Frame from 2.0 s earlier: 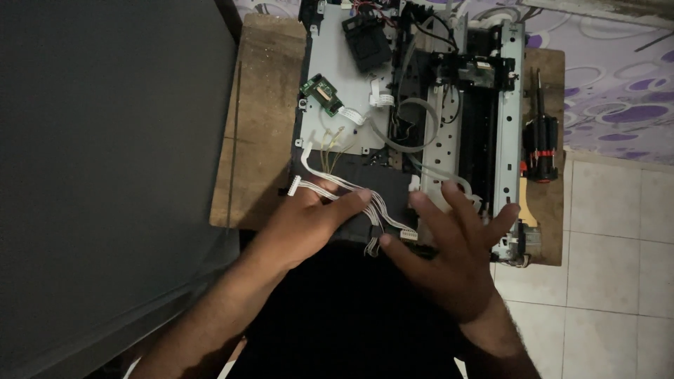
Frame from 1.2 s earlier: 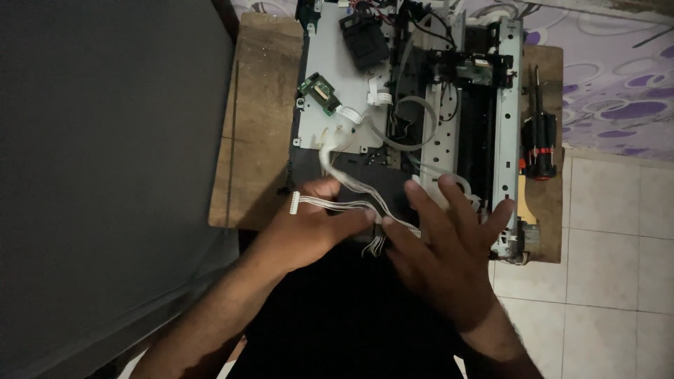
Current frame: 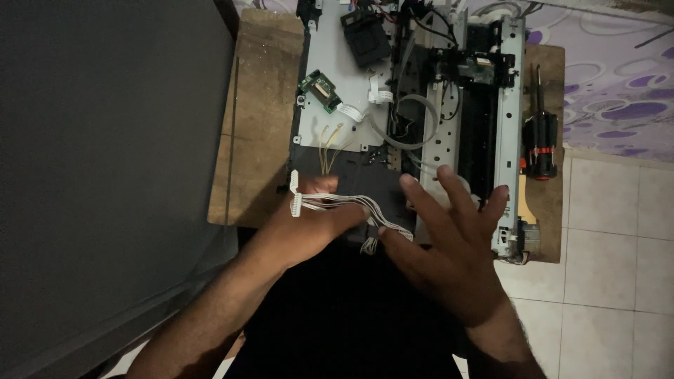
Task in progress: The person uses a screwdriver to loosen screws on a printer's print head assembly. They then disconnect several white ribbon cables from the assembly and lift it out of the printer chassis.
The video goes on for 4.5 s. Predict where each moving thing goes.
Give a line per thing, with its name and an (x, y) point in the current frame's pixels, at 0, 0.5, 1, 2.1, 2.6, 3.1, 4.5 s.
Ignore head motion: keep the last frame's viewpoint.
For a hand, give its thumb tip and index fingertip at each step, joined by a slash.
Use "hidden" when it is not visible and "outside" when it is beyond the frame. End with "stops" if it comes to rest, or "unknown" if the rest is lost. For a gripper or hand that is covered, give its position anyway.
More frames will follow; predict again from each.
black print head assembly with colored tabs and white wires: (360, 206) (363, 210) (369, 211) (359, 200) (362, 200) (379, 196) (357, 183)
left hand: (366, 206)/(348, 215) (353, 196)/(363, 199) (336, 187)/(361, 197) (311, 184)/(310, 178) (311, 180)/(312, 169) (367, 238)/(343, 140) (350, 202)/(327, 121)
right hand: (381, 236)/(386, 236) (384, 239)/(396, 227) (386, 244)/(412, 202) (431, 242)/(508, 189) (413, 240)/(489, 174) (428, 224)/(474, 173) (380, 238)/(412, 164)

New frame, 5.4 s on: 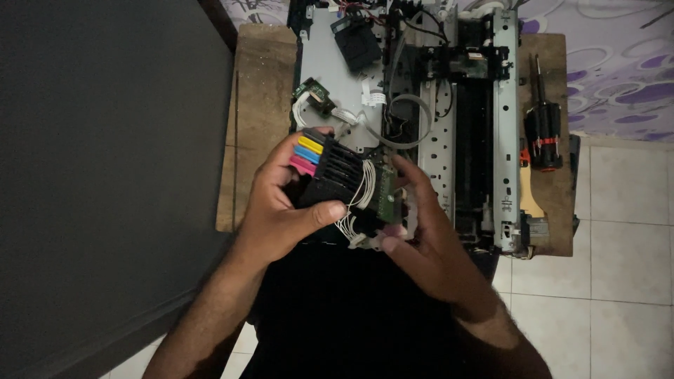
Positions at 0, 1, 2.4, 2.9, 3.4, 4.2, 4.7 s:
black print head assembly with colored tabs and white wires: (348, 184) (350, 183) (341, 178) (341, 175) (350, 175) (330, 166) (329, 170)
left hand: (345, 206)/(331, 131) (337, 204)/(331, 129) (323, 194)/(312, 123) (329, 195)/(316, 124) (340, 182)/(333, 121) (290, 168)/(299, 114) (299, 180)/(303, 111)
right hand: (381, 236)/(394, 159) (375, 240)/(395, 156) (378, 242)/(425, 145) (382, 232)/(415, 146) (374, 235)/(402, 143) (380, 225)/(421, 143) (376, 228)/(414, 148)

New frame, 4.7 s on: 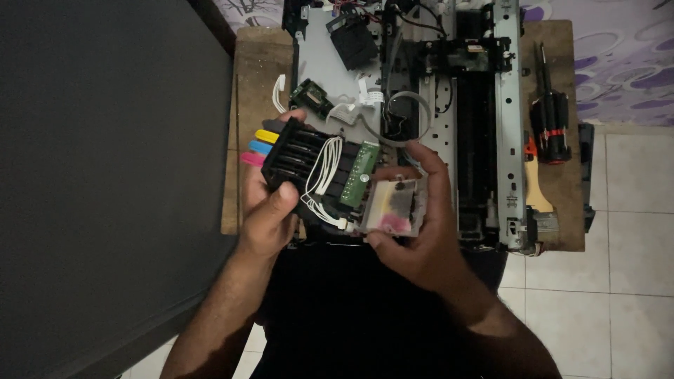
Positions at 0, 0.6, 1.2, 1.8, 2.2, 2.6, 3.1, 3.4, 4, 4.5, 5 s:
black print head assembly with colored tabs and white wires: (323, 174) (338, 169) (356, 175) (353, 179) (343, 178) (343, 172) (342, 160) (352, 159) (325, 159) (326, 150) (332, 148)
left hand: (291, 185)/(296, 115) (314, 176)/(319, 110) (347, 188)/(351, 109) (343, 199)/(345, 118) (325, 191)/(326, 117) (312, 147)/(319, 113) (328, 173)/(317, 126) (329, 201)/(301, 137) (291, 173)/(276, 136) (290, 161)/(274, 132) (293, 158)/(282, 127)
right hand: (373, 230)/(408, 148) (365, 235)/(398, 139) (364, 242)/(407, 130) (371, 237)/(432, 136) (383, 227)/(423, 148) (426, 190)/(413, 142) (439, 184)/(410, 138) (468, 177)/(428, 136) (518, 216)/(519, 182) (379, 187)/(392, 177) (389, 184)/(398, 180)

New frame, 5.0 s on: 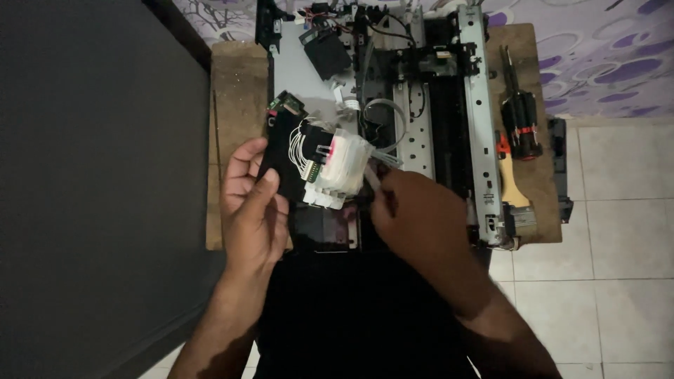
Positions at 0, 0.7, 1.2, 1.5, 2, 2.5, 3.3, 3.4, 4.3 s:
black print head assembly with colored tabs and white wires: (314, 158) (313, 157) (313, 147) (331, 129) (335, 132) (326, 141) (336, 163) (337, 166) (336, 172)
small translucent plastic clip: (374, 181) (417, 202) (430, 214) (421, 213) (353, 214) (373, 231) (388, 212) (379, 210) (431, 207)
left hand: (275, 170)/(263, 140) (273, 167)/(264, 141) (273, 154)/(265, 130) (287, 127)/(282, 97) (292, 131)/(289, 102) (283, 142)/(280, 115) (298, 173)/(295, 151) (301, 175)/(297, 155) (296, 180)/(290, 161)
right hand: (373, 190)/(381, 185) (424, 212)/(420, 215) (440, 218)/(444, 230) (429, 212)/(419, 210) (370, 229)/(345, 206) (383, 232)/(370, 216) (393, 204)/(391, 192) (386, 206)/(385, 198) (454, 209)/(421, 182)

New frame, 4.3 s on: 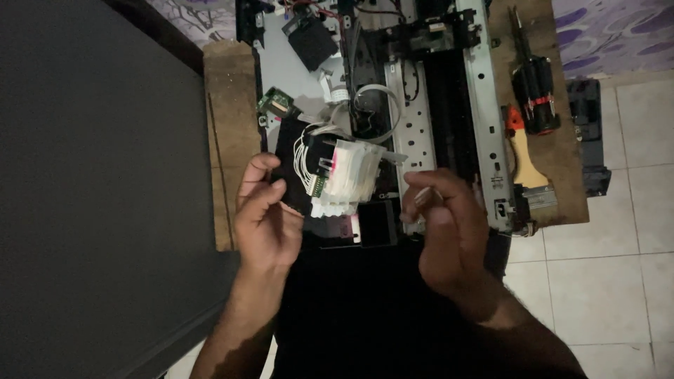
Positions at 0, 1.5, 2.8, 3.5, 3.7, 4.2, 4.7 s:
small translucent plastic clip: (420, 200) (349, 220) (345, 215) (351, 218) (351, 217) (353, 214) (352, 210)
left hand: (283, 181)/(276, 162) (292, 191)/(282, 176) (284, 197)/(268, 173) (291, 197)/(272, 176) (291, 197)/(272, 176) (293, 201)/(274, 182) (285, 196)/(264, 175)
right hand: (444, 202)/(410, 174) (351, 225)/(348, 209) (352, 240)/(346, 220) (352, 223)/(348, 209) (351, 221)/(344, 210) (354, 214)/(346, 205) (380, 236)/(376, 200)

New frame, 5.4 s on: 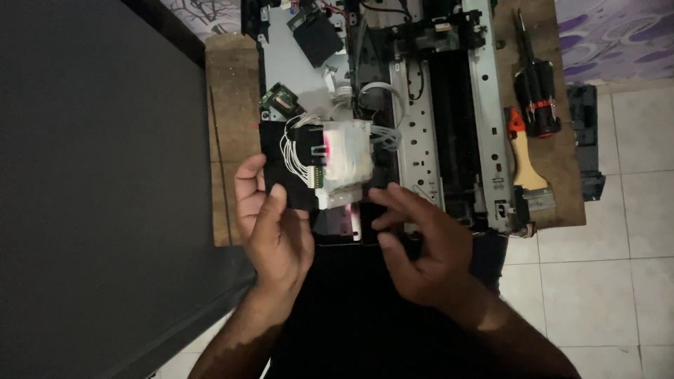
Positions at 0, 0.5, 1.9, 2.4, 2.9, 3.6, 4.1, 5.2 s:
black print head assembly with colored tabs and white wires: (315, 163) (320, 166) (322, 218) (309, 235) (307, 228) (306, 235) (306, 236) (295, 235)
left hand: (278, 188)/(263, 158) (283, 192)/(269, 159) (290, 264)/(281, 242) (281, 275)/(278, 258) (239, 171)/(254, 162) (278, 147)/(282, 139) (277, 156)/(274, 157) (276, 218)/(263, 235)
right hand: (381, 231)/(392, 189) (376, 229)/(382, 192) (335, 273)/(310, 176) (341, 262)/(303, 200) (338, 259)/(301, 194) (335, 265)/(300, 198) (337, 269)/(298, 202) (336, 258)/(293, 204)

